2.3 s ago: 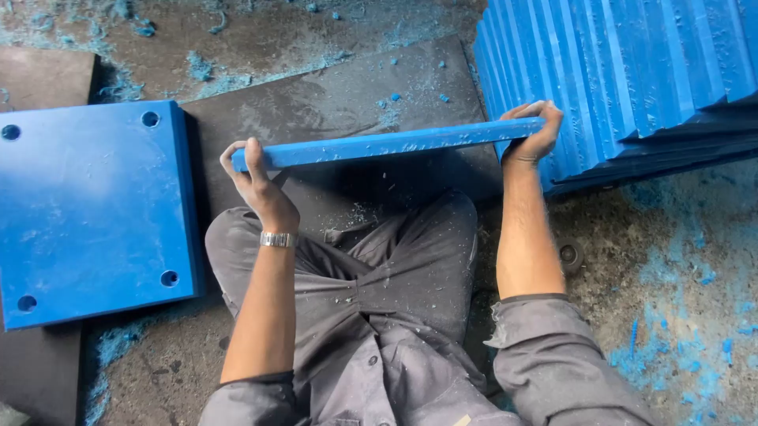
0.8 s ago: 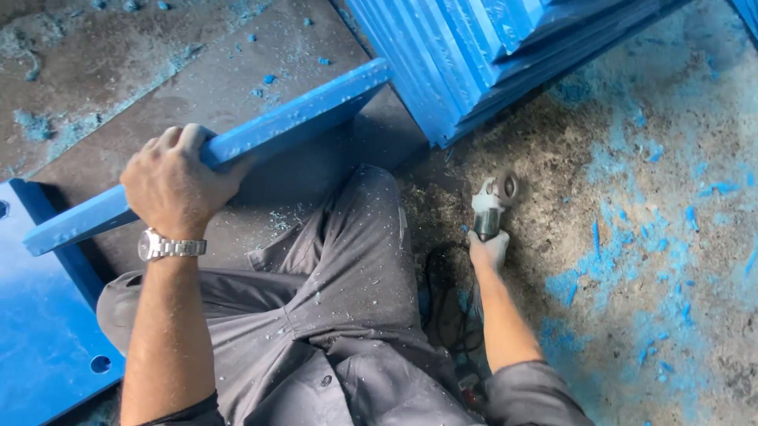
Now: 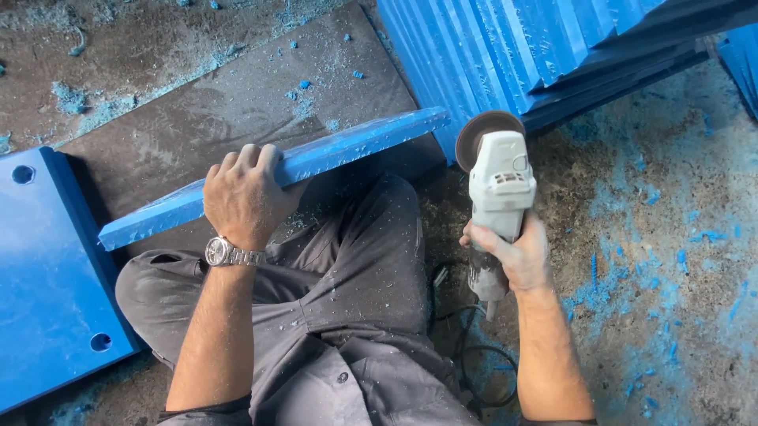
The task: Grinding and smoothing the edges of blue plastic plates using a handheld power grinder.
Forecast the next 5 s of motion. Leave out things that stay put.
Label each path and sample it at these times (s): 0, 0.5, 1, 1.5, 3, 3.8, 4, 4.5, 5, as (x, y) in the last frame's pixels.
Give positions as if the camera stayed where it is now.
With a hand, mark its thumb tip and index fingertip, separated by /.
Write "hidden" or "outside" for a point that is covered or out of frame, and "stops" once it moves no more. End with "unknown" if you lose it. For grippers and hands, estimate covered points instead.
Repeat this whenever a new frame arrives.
square blue plastic plate: (290, 169) (291, 160) (289, 159) (288, 160) (289, 163) (268, 166) (249, 171) (258, 167) (249, 166)
white corded angle grinder: (497, 207) (494, 178) (457, 189) (481, 187) (475, 189) (374, 207) (318, 224) (317, 222) (352, 204)
left hand: (308, 177)/(273, 165) (306, 178)/(277, 162) (305, 176)/(275, 163) (306, 174)/(276, 161) (304, 180)/(276, 162) (200, 203)/(145, 196) (184, 205)/(125, 196) (170, 212)/(121, 202) (165, 211)/(113, 202)
right hand: (475, 228)/(484, 198) (476, 187)/(478, 177) (438, 202)/(448, 182) (463, 192)/(466, 182) (464, 191)/(462, 178) (356, 216)/(366, 198) (298, 248)/(310, 217) (296, 234)/(310, 212) (328, 218)/(337, 201)

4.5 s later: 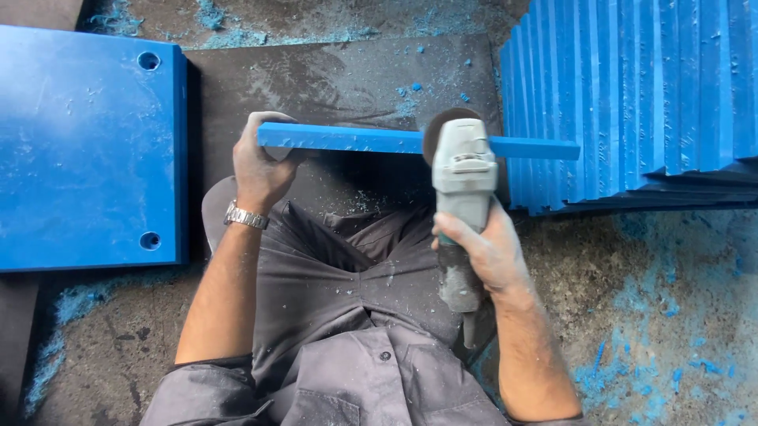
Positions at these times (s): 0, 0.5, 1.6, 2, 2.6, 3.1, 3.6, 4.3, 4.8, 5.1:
square blue plastic plate: (412, 142) (409, 138) (404, 141) (411, 140) (415, 140) (411, 139) (430, 146) (413, 152) (442, 147) (393, 120)
white corded angle grinder: (462, 211) (500, 208) (325, 197) (379, 205) (379, 208) (352, 205) (318, 221) (591, 233) (575, 292) (548, 314)
left hand: (314, 148)/(285, 121) (310, 145)/(279, 118) (301, 140)/(271, 115) (301, 144)/(273, 116) (305, 144)/(276, 115) (300, 144)/(277, 114) (309, 149)/(279, 120) (313, 155)/(291, 130) (399, 143)/(400, 109) (530, 127)/(541, 107)
right hand: (445, 214)/(451, 200) (483, 212)/(481, 200) (305, 222)/(319, 185) (354, 217)/(366, 194) (356, 220)/(370, 199) (330, 222)/(344, 197) (303, 237)/(306, 214) (601, 222)/(571, 221) (582, 292)/(560, 280) (553, 310)/(534, 303)

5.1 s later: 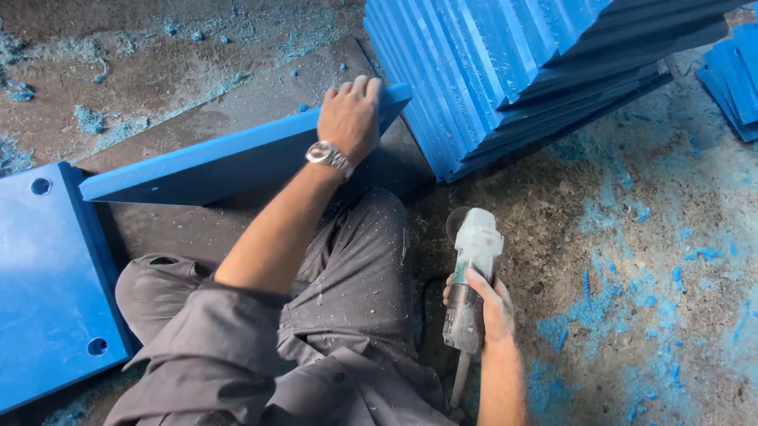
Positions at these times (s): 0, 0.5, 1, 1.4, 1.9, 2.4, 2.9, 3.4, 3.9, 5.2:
square blue plastic plate: (243, 160) (257, 111) (256, 128) (268, 171) (263, 176) (255, 181) (250, 184) (246, 187) (251, 186) (273, 175)
white corded angle grinder: (471, 278) (487, 296) (463, 262) (445, 229) (416, 217) (382, 230) (300, 250) (294, 252) (249, 268) (249, 285)
left hand: (377, 114)/(375, 93) (315, 31)/(287, 6) (153, 160)/(109, 131) (199, 208)/(148, 189) (201, 213)/(146, 195) (199, 219)/(145, 200) (199, 220)/(143, 204) (194, 219)/(144, 204) (192, 216)/(149, 203) (199, 214)/(148, 200)
right hand: (471, 273)/(458, 272) (485, 295)/(472, 289) (458, 280)/(450, 252) (438, 247)/(429, 217) (401, 235)/(408, 206) (369, 249)/(374, 223) (282, 282)/(297, 240) (277, 282)/(292, 245) (233, 296)/(247, 258) (232, 304)/(244, 274)

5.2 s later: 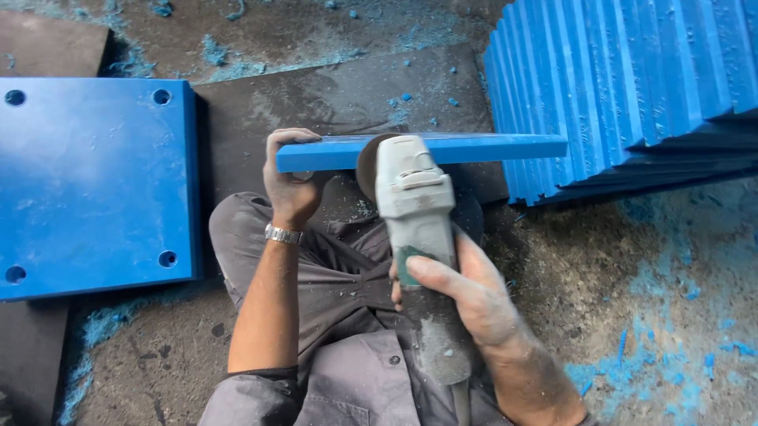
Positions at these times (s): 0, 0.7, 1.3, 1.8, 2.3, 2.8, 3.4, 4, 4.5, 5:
square blue plastic plate: (426, 148) (450, 123) (394, 60) (446, 85) (363, 137) (365, 135) (363, 134) stops
white corded angle grinder: (423, 248) (608, 280) (568, 310) (565, 281) (520, 233) (535, 181) (536, 178) (454, 183) (469, 185) (442, 190)
left hand: (341, 164)/(307, 137) (379, 127)/(377, 105) (515, 32)/(514, 4) (348, 87)/(338, 46) (275, 174)/(255, 145) (281, 174)/(258, 148) (281, 171)/(256, 145) (277, 168)/(252, 141) (279, 170)/(254, 144) (282, 171)/(253, 147)
right hand: (417, 263)/(406, 236) (616, 284)/(591, 265) (571, 307)/(551, 299) (565, 288)/(547, 270) (510, 244)/(500, 230) (524, 186)/(518, 177) (525, 181)/(522, 171) (435, 203)/(444, 179) (449, 199)/(458, 177) (422, 204)/(426, 186)

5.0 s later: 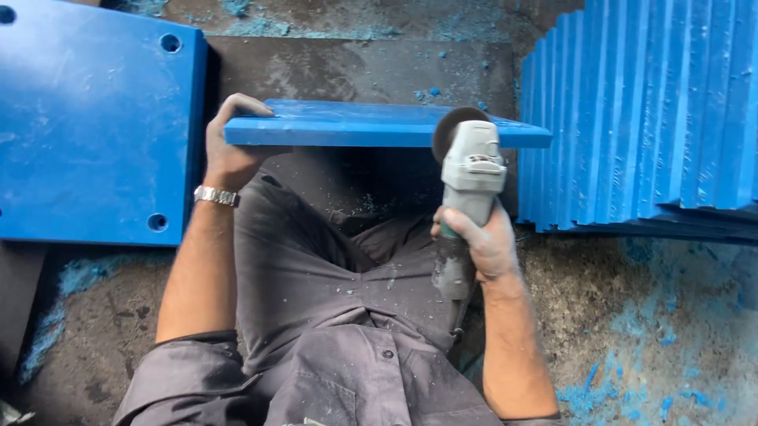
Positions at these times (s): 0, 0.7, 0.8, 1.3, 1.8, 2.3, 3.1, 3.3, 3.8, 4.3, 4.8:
square blue plastic plate: (385, 125) (380, 130) (378, 130) (382, 136) (382, 135) (379, 131) (384, 130) (390, 135) (392, 126) (402, 130) (393, 107)
white corded angle grinder: (467, 204) (385, 205) (407, 208) (283, 198) (297, 206) (407, 222) (462, 236) (542, 240) (547, 256) (505, 231) (564, 278)
left hand: (295, 148)/(268, 116) (291, 144)/(262, 116) (294, 145)/(265, 117) (285, 135)/(260, 109) (291, 137)/(266, 113) (300, 148)/(268, 118) (295, 150)/(268, 129) (297, 159)/(270, 131) (304, 133)/(225, 93) (289, 139)/(295, 128) (356, 113)/(360, 85)
right hand: (443, 216)/(449, 194) (363, 218)/(375, 196) (386, 220)/(394, 203) (260, 226)/(276, 184) (276, 233)/(289, 192) (389, 235)/(398, 211) (458, 229)/(448, 219) (553, 229)/(531, 220) (546, 257)/(537, 232) (502, 230)/(492, 211) (571, 271)/(552, 259)

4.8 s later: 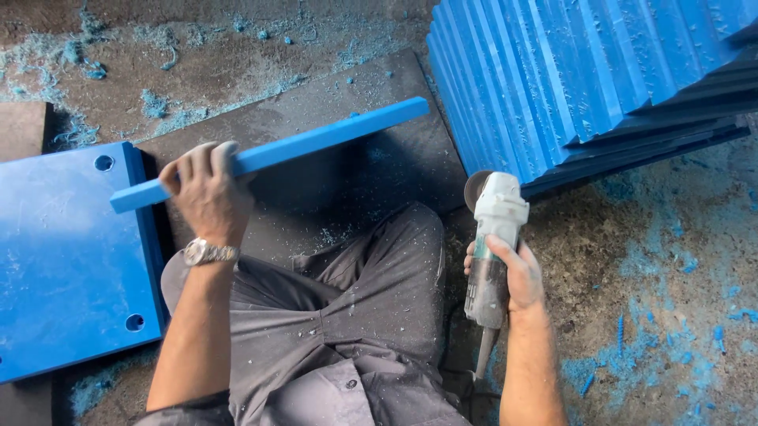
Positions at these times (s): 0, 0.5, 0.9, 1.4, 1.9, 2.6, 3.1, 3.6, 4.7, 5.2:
square blue plastic plate: (275, 154) (250, 135) (323, 76) (335, 130) (343, 143) (347, 147) (341, 149) (339, 152) (334, 151) (341, 154)
white corded angle grinder: (494, 246) (505, 292) (531, 292) (508, 272) (538, 191) (533, 179) (482, 196) (481, 194) (388, 221) (310, 241)
left hand: (245, 172)/(232, 149) (393, 83)/(385, 64) (280, 0)/outside (259, 156)/(225, 131) (274, 177)/(234, 158) (279, 182)/(239, 165) (279, 181)/(239, 164) (280, 185)/(240, 165) (273, 184)/(234, 163) (266, 185)/(238, 174)
right hand: (493, 238)/(481, 233) (507, 283)/(492, 280) (532, 285)/(521, 274) (502, 290)/(490, 254) (531, 198)/(524, 176) (524, 181)/(519, 163) (467, 207)/(469, 184) (464, 203)/(469, 178) (371, 230)/(380, 204) (293, 263)/(307, 226)

